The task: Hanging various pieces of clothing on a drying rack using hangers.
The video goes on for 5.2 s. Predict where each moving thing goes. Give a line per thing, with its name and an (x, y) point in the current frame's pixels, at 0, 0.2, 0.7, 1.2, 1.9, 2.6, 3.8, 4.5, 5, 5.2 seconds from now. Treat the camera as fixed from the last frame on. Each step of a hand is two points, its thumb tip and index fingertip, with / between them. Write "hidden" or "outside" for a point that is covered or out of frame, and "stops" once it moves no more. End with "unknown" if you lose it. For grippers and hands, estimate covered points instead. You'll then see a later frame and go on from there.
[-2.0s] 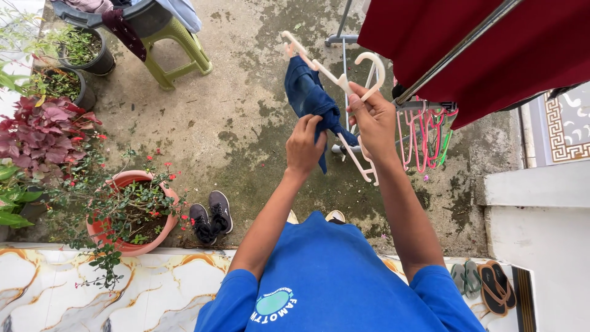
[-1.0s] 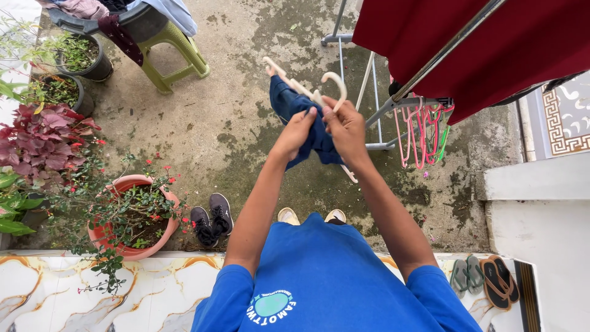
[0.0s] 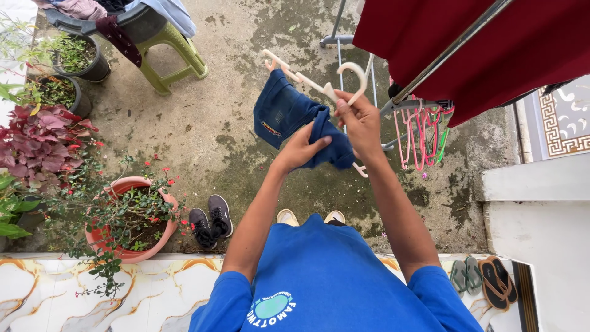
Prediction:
small blue denim shorts: (300, 118) (302, 130) (308, 136) (310, 129) (301, 116) (322, 116) (315, 135) (327, 132) (313, 120) (316, 111)
cream plastic hanger: (327, 92) (319, 98) (314, 104) (329, 95) (336, 88) (349, 85) (335, 91) (345, 84) (335, 74) (329, 62)
left hand: (331, 141)/(330, 126) (335, 141)/(330, 111) (324, 120)/(314, 116) (329, 149)/(332, 142) (342, 144)/(331, 136) (349, 161)/(343, 156) (318, 128)/(305, 121) (286, 106)/(279, 101) (273, 90)/(273, 81) (263, 83)/(254, 87)
right hand: (341, 103)/(336, 92) (329, 109)/(325, 98) (324, 115)/(320, 105) (343, 105)/(338, 95) (344, 99)/(341, 88) (352, 92)/(352, 80) (351, 98)/(345, 89) (361, 89)/(355, 84) (352, 77)/(346, 74) (347, 60)/(340, 58)

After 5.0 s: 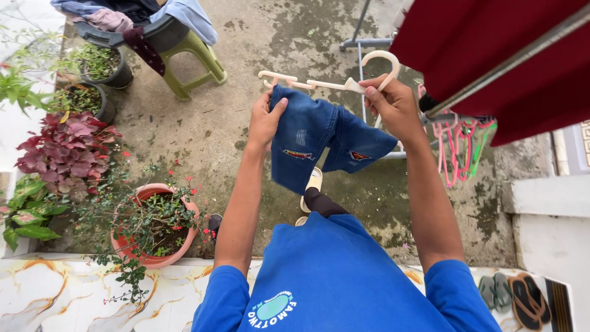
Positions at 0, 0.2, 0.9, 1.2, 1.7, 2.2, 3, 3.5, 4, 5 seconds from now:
small blue denim shorts: (327, 131) (330, 121) (321, 61) (318, 51) (307, 43) (291, 31) (298, 12) outside (531, 20) outside
cream plastic hanger: (351, 86) (345, 73) (323, 10) outside outside outside outside outside (573, 13) outside
left hand: (287, 100)/(286, 91) (277, 92)/(268, 96) (284, 54)/(267, 49) (310, 48)/(309, 37) (309, 38)/(306, 36) (303, 20)/(300, 15) outside outside (513, 42)/(533, 43) outside
right hand: (369, 89)/(362, 86) (364, 72)/(357, 69) (340, 8)/(333, 8) outside outside outside outside (378, 15)/(386, 4) (485, 51)/(515, 47) outside

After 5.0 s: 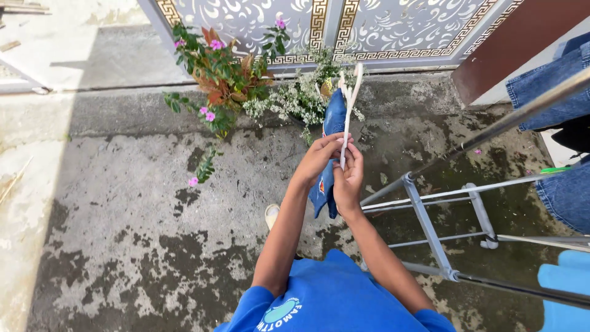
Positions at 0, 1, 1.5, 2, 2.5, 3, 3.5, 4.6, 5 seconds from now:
small blue denim shorts: (332, 134) (427, 58) (443, 73) (440, 102) (398, 137) (391, 137) (502, 80) (535, 63) (520, 68)
cream plastic hanger: (350, 111) (459, 23) (472, 42) (457, 66) (416, 110) (425, 108) outside outside outside
left hand: (341, 141)/(351, 135) (424, 49)/(440, 43) (437, 46)/(447, 55) (440, 53)/(434, 65) (404, 90)/(395, 100) (409, 81)/(408, 99) outside/(525, 22) outside outside
right hand: (334, 163)/(346, 143) (415, 53)/(432, 46) (421, 48)/(443, 48) (422, 56)/(431, 59) (390, 94)/(394, 99) (393, 96)/(399, 105) outside/(518, 6) outside outside

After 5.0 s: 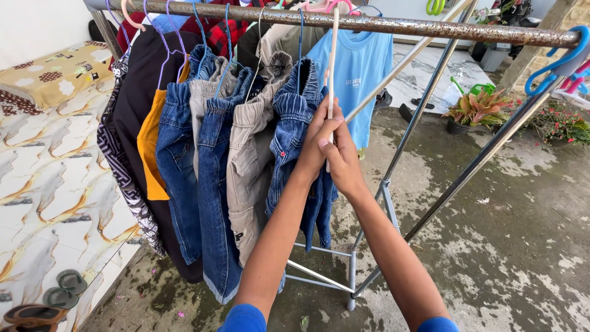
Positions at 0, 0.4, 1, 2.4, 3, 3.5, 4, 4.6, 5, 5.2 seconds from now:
small blue denim shorts: (323, 189) (337, 149) (337, 149) hidden hidden hidden hidden hidden hidden hidden
cream plastic hanger: (332, 78) (328, 108) (328, 108) hidden hidden hidden hidden hidden hidden hidden
left hand: (338, 118)/(337, 93) (336, 180)/(324, 161) (485, 244)/(485, 240) (552, 137)/(551, 136) (489, 100)/(484, 99) (456, 84)/(454, 84) (414, 70)/(413, 71) (389, 61)/(388, 62) (378, 53)/(378, 54) (374, 54)/(374, 55)
right hand: (324, 139)/(334, 106) (351, 174)/(349, 144) (502, 248)/(499, 235) outside (522, 110)/(519, 105) (480, 85)/(477, 82) (433, 70)/(430, 68) (410, 60)/(407, 58) (397, 51)/(395, 50) (392, 50)/(390, 49)

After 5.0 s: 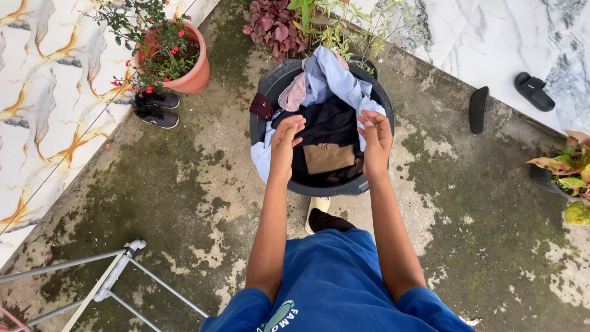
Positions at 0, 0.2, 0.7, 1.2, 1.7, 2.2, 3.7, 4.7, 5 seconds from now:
tan shorts: (329, 158) (329, 158) (329, 158) (325, 143) (324, 125) (325, 111) (293, 132) (224, 154) (168, 187)
left hand: (294, 124)/(301, 118) (297, 108)/(305, 103) (306, 131)/(309, 131) (314, 143)/(304, 142) (320, 129)/(325, 124) (314, 117)/(319, 109) (303, 106)/(310, 107) (158, 161)/(150, 150) (106, 203)/(98, 194)
right hand: (368, 122)/(366, 115) (366, 100)/(364, 94) (348, 128)/(347, 124) (344, 143)/(352, 136) (336, 143)/(344, 132) (333, 126)/(331, 123) (308, 114)/(315, 92) (295, 103)/(296, 100) (211, 124)/(206, 121)

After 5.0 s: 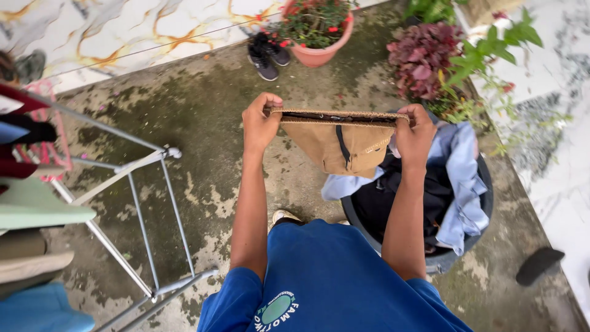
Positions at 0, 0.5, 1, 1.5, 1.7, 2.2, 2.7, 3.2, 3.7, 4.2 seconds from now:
tan shorts: (339, 140) (225, 123) (190, 90) (174, 49) (153, 24) (110, 2) outside outside outside outside
left hand: (275, 111)/(278, 100) (164, 120)/(162, 110) (137, 104)/(134, 94) (106, 63)/(103, 56) (99, 52)/(91, 39) (75, 36)/(64, 29) (43, 5)/(31, 2) outside outside outside
right hand: (403, 118)/(402, 113) (287, 83)/(285, 77) (237, 47)/(235, 41) outside outside outside outside outside outside outside

